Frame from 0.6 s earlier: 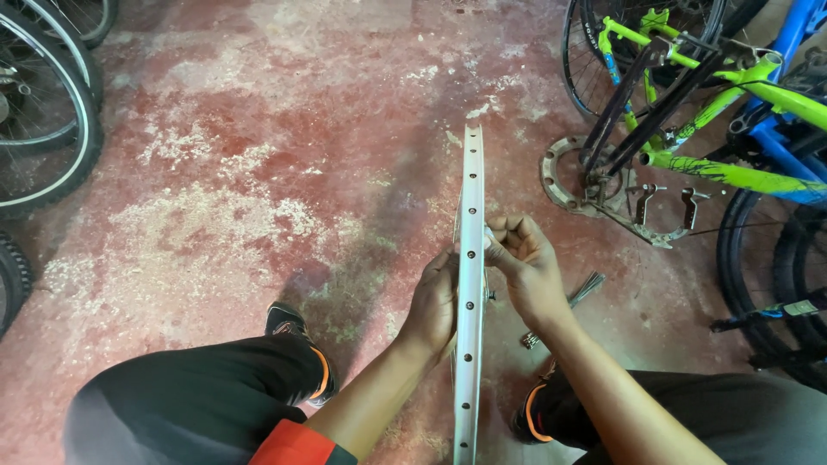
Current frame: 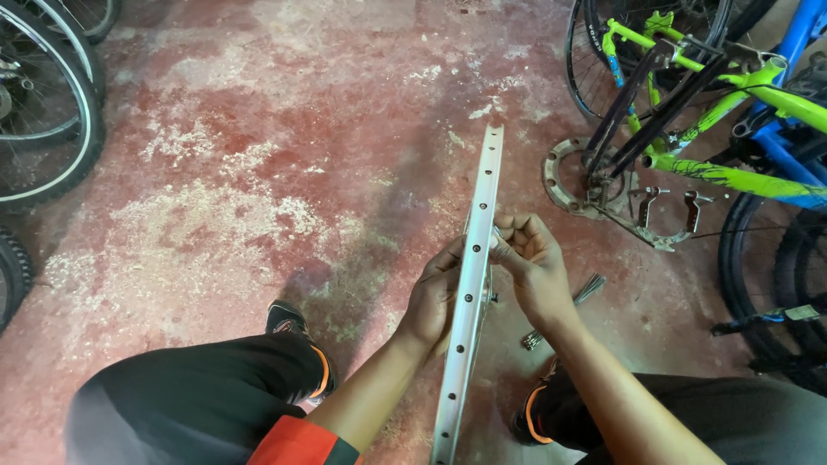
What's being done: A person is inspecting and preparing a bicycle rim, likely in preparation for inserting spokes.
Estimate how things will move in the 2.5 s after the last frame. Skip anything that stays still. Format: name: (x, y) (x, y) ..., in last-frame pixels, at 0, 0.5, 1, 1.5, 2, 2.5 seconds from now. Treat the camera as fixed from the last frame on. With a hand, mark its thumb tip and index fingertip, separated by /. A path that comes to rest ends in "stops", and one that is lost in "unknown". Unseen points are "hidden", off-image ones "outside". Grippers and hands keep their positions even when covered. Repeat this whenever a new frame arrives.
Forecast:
silver bicycle rim with spokes: (472, 284) (475, 276) (467, 264) stops
left hand: (478, 267)/(488, 254) (497, 256)/(498, 247) (468, 239)/(465, 242) (454, 233)/(456, 233) stops
right hand: (487, 239)/(494, 225) (498, 238)/(498, 223) (485, 247)/(470, 237) (484, 247)/(463, 234) (490, 240)/(463, 229) (491, 242)/(470, 233)

